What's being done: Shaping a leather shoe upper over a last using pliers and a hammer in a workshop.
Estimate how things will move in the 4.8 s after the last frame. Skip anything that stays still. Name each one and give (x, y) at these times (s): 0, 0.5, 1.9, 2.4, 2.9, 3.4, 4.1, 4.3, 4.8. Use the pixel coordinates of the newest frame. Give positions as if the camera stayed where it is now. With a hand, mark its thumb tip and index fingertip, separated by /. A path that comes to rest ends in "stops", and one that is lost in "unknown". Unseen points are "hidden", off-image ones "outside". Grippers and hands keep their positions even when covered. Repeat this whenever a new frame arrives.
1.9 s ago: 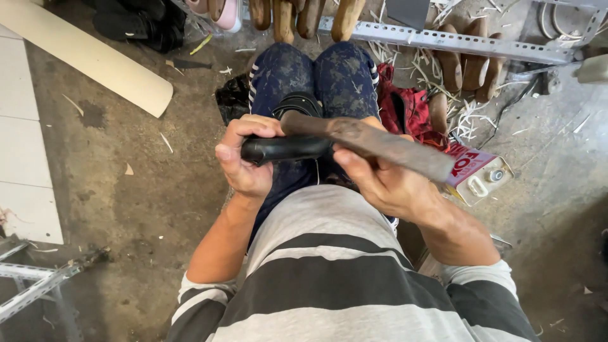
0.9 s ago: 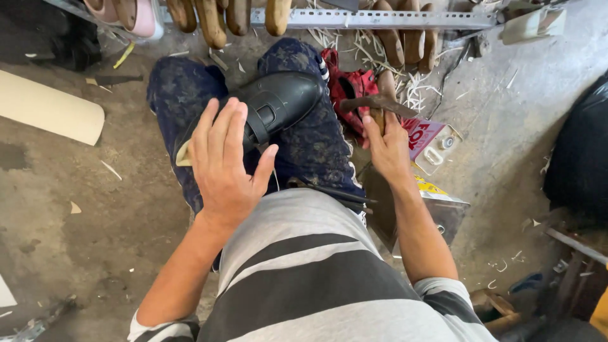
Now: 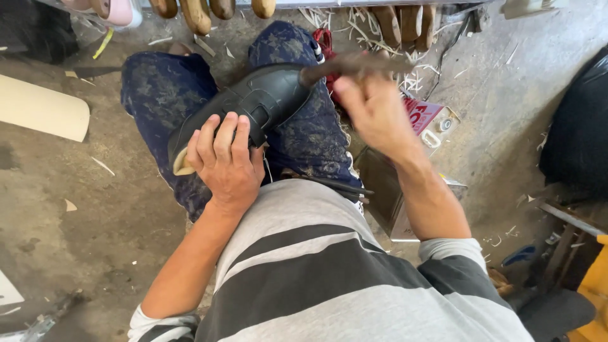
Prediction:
black leather strap shoe on a last: (242, 114) (243, 116) (229, 111) (233, 109) (241, 96) (244, 97) (245, 119) (246, 126) (245, 124)
cobbler's hammer with wooden handle: (363, 70) hidden outside stops
dark metal pincer pliers: (328, 185) (328, 185) (327, 144) (325, 145) (329, 141) stops
left hand: (259, 141)/(243, 119) (262, 157)/(271, 146) (197, 101)/(237, 86) (203, 98)/(241, 86) (227, 91)/(218, 76) (219, 95)/(240, 83) (215, 104)/(259, 90) (216, 113)/(265, 97) (238, 140)/(206, 111)
right hand: (341, 80)/(329, 71) outside (334, 133)/(324, 142) stops

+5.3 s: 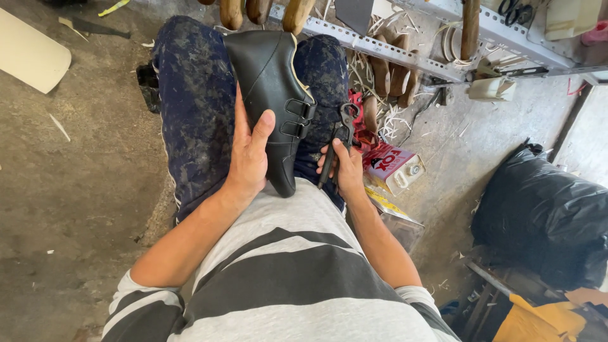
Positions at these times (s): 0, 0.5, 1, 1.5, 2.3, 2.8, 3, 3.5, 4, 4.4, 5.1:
black leather strap shoe on a last: (275, 105) (285, 111) (258, 72) (253, 55) (255, 53) (281, 78) (295, 90) (285, 94) (274, 73) (282, 79) (259, 50)
dark metal pincer pliers: (339, 140) (345, 139) (318, 131) (287, 123) (299, 99) (331, 113) (354, 140) (331, 158) (310, 142) (324, 139) (306, 111)
left hand: (269, 112)/(241, 79) (252, 92)/(196, 36) (269, 85)/(262, 30) (202, 57)/(229, 31) (221, 67)/(244, 39) (285, 115)/(289, 68) (305, 127)/(319, 92) (296, 128)/(304, 94) (289, 102)/(274, 53) (297, 115)/(290, 77) (272, 77)/(260, 28)
right hand: (336, 140)/(322, 150) (337, 151)/(329, 165) (311, 143)/(308, 154) (294, 137)/(275, 121) (312, 114)/(326, 130) (352, 124)/(341, 126) (423, 141)/(380, 117) (354, 179)/(356, 157) (324, 161)/(309, 135) (341, 161)/(322, 138) (306, 115)/(305, 107)

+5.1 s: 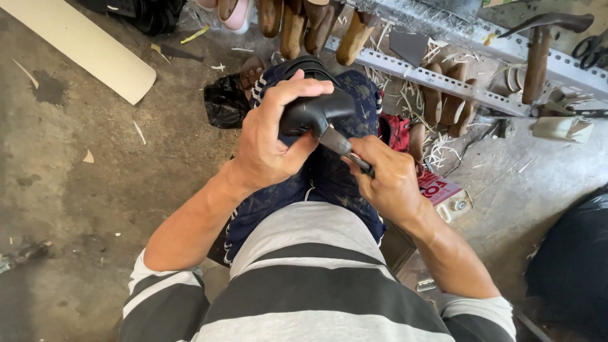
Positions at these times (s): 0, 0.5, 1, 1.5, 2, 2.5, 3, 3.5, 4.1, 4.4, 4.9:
black leather strap shoe on a last: (312, 103) (325, 94) (329, 111) (330, 126) (330, 122) (326, 123) (330, 126) (330, 130) (334, 130) (332, 118) (335, 106)
dark metal pincer pliers: (349, 152) (361, 142) (373, 157) (363, 191) (368, 172) (360, 182) (366, 177) (359, 182) (365, 176) (358, 163) (355, 152)
left hand: (320, 125)/(315, 88) (321, 111)/(325, 100) (327, 157)/(336, 100) (332, 157)/(352, 122) (326, 147)/(342, 122) (327, 152)/(340, 127) (321, 152)/(341, 125) (329, 153)/(343, 128) (324, 150)/(340, 122) (320, 138)/(337, 112) (321, 123)/(334, 96)
right hand: (348, 155)/(348, 148) (365, 163)/(359, 136) (414, 163)/(396, 137) (406, 206)/(387, 180) (392, 189)/(371, 151) (379, 195)/(377, 168) (381, 188)/(363, 161) (374, 183)/(374, 170) (365, 181)/(355, 156) (353, 163)/(355, 156) (356, 151)/(356, 150)

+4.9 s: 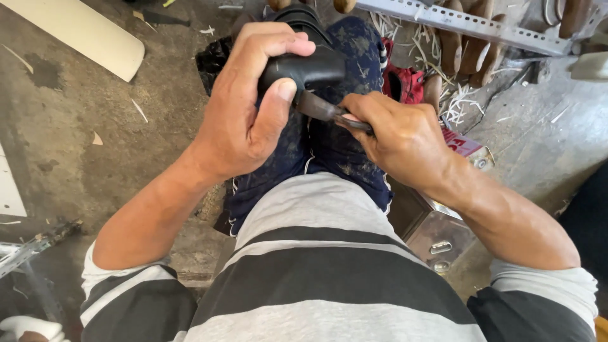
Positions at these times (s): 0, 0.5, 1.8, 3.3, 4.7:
black leather strap shoe on a last: (304, 59) (337, 122) (307, 74) (308, 53) (334, 69)
cobbler's hammer with wooden handle: (575, 14) hidden hidden outside hidden
dark metal pincer pliers: (337, 115) (365, 165) (324, 113) (358, 158) (358, 158)
left hand: (287, 83)/(305, 46) (333, 141)/(347, 105) (290, 87)/(297, 50) (321, 76)/outside (358, 81)/outside
right hand: (349, 112)/(349, 111) (375, 170)/(384, 164) (331, 129)/(326, 109) outside (415, 115)/(421, 79)

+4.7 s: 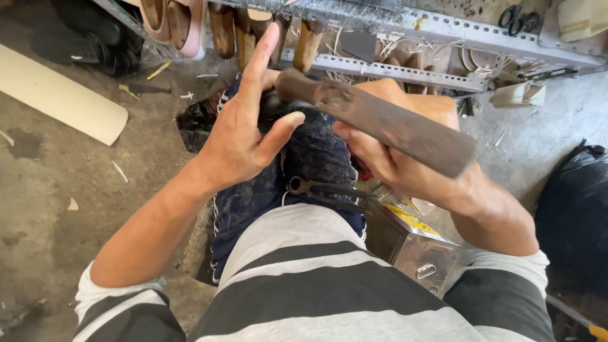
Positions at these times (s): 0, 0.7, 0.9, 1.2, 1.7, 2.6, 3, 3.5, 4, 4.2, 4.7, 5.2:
black leather strap shoe on a last: (283, 106) (282, 99) (277, 103) (280, 101) (273, 97) (275, 147) (259, 151) (252, 152) (251, 149) (257, 149) (247, 154) (250, 150)
cobbler's hammer with wooden handle: (366, 116) (377, 103) (364, 109) (366, 97) (368, 98) (389, 210) (314, 163) (304, 185) (293, 168) (287, 162) (322, 154) (372, 223)
left hand: (303, 114)/(268, 33) (292, 110)/(256, 30) (289, 117)/(256, 37) (288, 115)/(251, 35) (280, 112)/(243, 33) (240, 143)/(228, 113) (250, 152)/(216, 122) (246, 154)/(208, 126) (242, 151)/(207, 123) (245, 157)/(207, 123) (231, 159)/(232, 129) (227, 153)/(214, 121)
right hand: (344, 131)/(346, 108) (359, 124)/(355, 115) (347, 127)/(347, 129) (343, 118)/(347, 118) (344, 115)/(342, 118) (382, 215)/(381, 218) (296, 176)/(295, 160) (281, 192)/(286, 179) (273, 178)/(279, 167) (266, 175)/(271, 167) (304, 167)/(304, 164) (363, 234)/(359, 218)

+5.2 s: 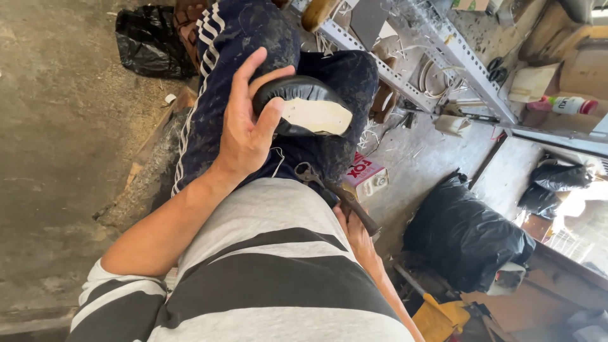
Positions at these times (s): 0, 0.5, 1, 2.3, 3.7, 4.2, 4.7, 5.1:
black leather strap shoe on a last: (304, 107) (301, 109) (298, 106) (294, 101) (296, 96) (336, 150) (349, 154) (344, 150)
cobbler's hammer with wooden handle: (351, 207) (350, 147) (327, 134) (316, 110) (316, 111) (400, 150) (429, 212) (403, 185)
left hand: (280, 102)/(264, 53) (288, 103)/(257, 52) (288, 104)/(251, 48) (285, 102)/(241, 36) (299, 101)/(249, 35) (342, 186)/(362, 124) (350, 170)/(368, 108) (346, 167)/(358, 103)
right hand: (339, 215)/(342, 200) (334, 158)/(340, 141) (314, 141)/(321, 136) (313, 124)/(317, 124) (311, 114)/(312, 103) (388, 155)/(381, 161) (415, 210)/(415, 195) (390, 185)/(393, 169)

